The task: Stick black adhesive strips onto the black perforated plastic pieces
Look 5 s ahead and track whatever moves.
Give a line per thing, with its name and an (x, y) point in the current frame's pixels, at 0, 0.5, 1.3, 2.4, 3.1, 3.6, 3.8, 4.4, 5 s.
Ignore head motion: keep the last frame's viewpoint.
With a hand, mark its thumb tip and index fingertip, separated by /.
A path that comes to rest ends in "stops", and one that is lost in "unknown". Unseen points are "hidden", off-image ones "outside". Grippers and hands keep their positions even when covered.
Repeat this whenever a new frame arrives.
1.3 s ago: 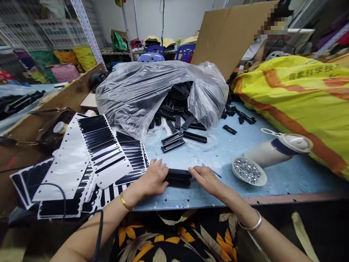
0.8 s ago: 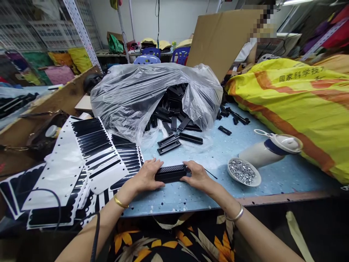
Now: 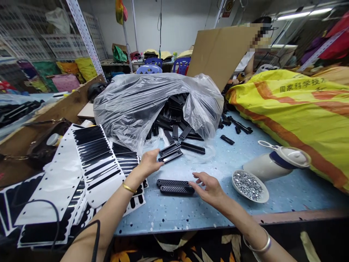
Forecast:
black perforated plastic piece: (170, 149) (170, 149) (167, 156) (169, 166) (152, 201) (169, 211) (168, 208) (172, 195) (172, 198)
black perforated plastic piece: (172, 156) (170, 156) (169, 165) (173, 153) (200, 165) (205, 184) (206, 189) (201, 218) (177, 217)
left hand: (161, 164)/(160, 155) (165, 160)/(165, 159) (163, 165)/(161, 158) (158, 171)/(160, 173) (146, 202)/(144, 198) (157, 213)/(160, 212) (156, 211)/(152, 207) (157, 199)/(157, 198) (162, 221)/(159, 207)
right hand: (190, 182)/(189, 176) (188, 158)/(183, 151) (175, 163)/(174, 156) (180, 156)/(180, 156) (207, 171)/(208, 169) (214, 193)/(214, 189) (215, 198)/(216, 193) (211, 223)/(209, 216) (191, 225)/(189, 205)

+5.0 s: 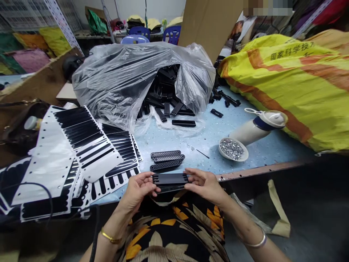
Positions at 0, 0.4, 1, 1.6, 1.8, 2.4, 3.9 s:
black perforated plastic piece: (166, 154) (166, 154) (166, 154) (166, 154) (166, 154) (166, 154) (170, 144)
black perforated plastic piece: (169, 159) (169, 159) (169, 159) (169, 159) (169, 159) (169, 159) (171, 148)
black perforated plastic piece: (166, 166) (166, 166) (168, 161) (171, 159) (171, 159) (171, 159) (172, 153)
black perforated plastic piece: (171, 180) (168, 177) (168, 167) (168, 167) (168, 167) (168, 167) (172, 158)
black perforated plastic piece: (184, 123) (184, 123) (184, 123) (182, 121) (185, 115) (172, 170) (173, 162)
left hand: (157, 183)/(155, 174) (149, 184)/(150, 174) (152, 174)/(153, 158) (154, 176)/(153, 160) (154, 176)/(153, 160) (159, 169)/(157, 155) (159, 147)/(159, 140)
right hand: (184, 184)/(182, 171) (185, 176)/(182, 168) (184, 169)/(180, 157) (190, 124)/(187, 121) (188, 124)/(187, 121) (178, 178)/(173, 176) (183, 140)/(176, 142)

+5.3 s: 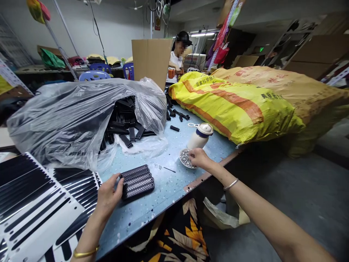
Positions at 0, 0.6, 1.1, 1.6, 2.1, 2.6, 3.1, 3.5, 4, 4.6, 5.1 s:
pinch of small silver metal bits: (189, 154) (155, 163) (128, 172) (131, 173) (133, 173) stops
left hand: (122, 178)/(123, 175) (121, 172)/(127, 170) (131, 170)/(136, 172) (131, 172)/(138, 172) (134, 178)/(137, 178) (127, 176)/(132, 176) (121, 179)/(128, 175) (118, 184)/(126, 173) (122, 188)/(131, 174) (115, 192)/(127, 177) (124, 188)/(134, 175)
right hand: (190, 158)/(189, 159) (161, 164)/(162, 165) (140, 174)/(139, 177) (143, 173)/(138, 174) (144, 171)/(143, 174) (149, 166)/(145, 167) (153, 168)/(144, 168) (155, 169)/(145, 166) (161, 169)/(149, 167) (159, 170)/(149, 168) (154, 173)/(144, 172)

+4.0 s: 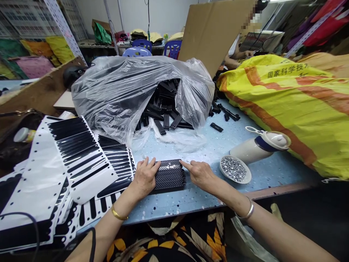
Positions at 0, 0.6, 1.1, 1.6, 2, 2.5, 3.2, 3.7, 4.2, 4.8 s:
left hand: (150, 172)/(160, 162) (144, 174)/(156, 164) (153, 175)/(165, 165) (156, 177)/(168, 167) (157, 177)/(168, 167) (156, 178)/(168, 167) (155, 178)/(166, 167) (148, 178)/(160, 167) (142, 180)/(155, 169) (141, 181)/(155, 168)
right hand: (194, 169)/(180, 161) (190, 168)/(179, 163) (186, 171)/(174, 166) (192, 174)/(179, 165) (191, 175)/(179, 166) (188, 170)/(177, 167) (190, 172)/(178, 167) (188, 170)/(178, 165) (192, 177)/(178, 166) (190, 176)/(178, 166)

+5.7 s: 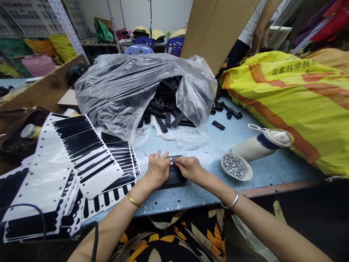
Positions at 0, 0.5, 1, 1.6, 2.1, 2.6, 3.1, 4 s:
left hand: (167, 164)/(170, 167) (164, 165)/(167, 168) (156, 170)/(161, 171) (147, 178)/(159, 169) (147, 181)/(160, 171) (147, 182)/(159, 170) (146, 182)/(159, 171) (143, 183)/(156, 172)
right hand: (177, 163)/(175, 167) (182, 170)/(177, 167) (191, 175)/(178, 167) (191, 177)/(178, 168) (197, 179)/(182, 168) (198, 182)/(182, 168) (201, 173)/(183, 168) (197, 177)/(181, 168)

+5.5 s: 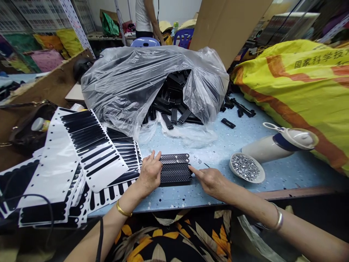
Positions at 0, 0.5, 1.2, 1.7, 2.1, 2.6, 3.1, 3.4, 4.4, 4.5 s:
left hand: (158, 167)/(162, 169) (159, 166)/(162, 169) (152, 173)/(162, 165) (147, 175)/(161, 166) (146, 175)/(161, 167) (149, 173)/(161, 167) (146, 172)/(163, 168) (143, 176)/(161, 167) (173, 157)/(177, 160) (172, 157)/(176, 159)
right hand: (203, 177)/(187, 166) (202, 177)/(186, 165) (201, 177)/(186, 166) (202, 177)/(186, 165) (202, 176)/(186, 166) (201, 176)/(187, 166) (202, 176)/(187, 166) (201, 176)/(188, 167) (179, 160)/(177, 161) (180, 159)/(178, 160)

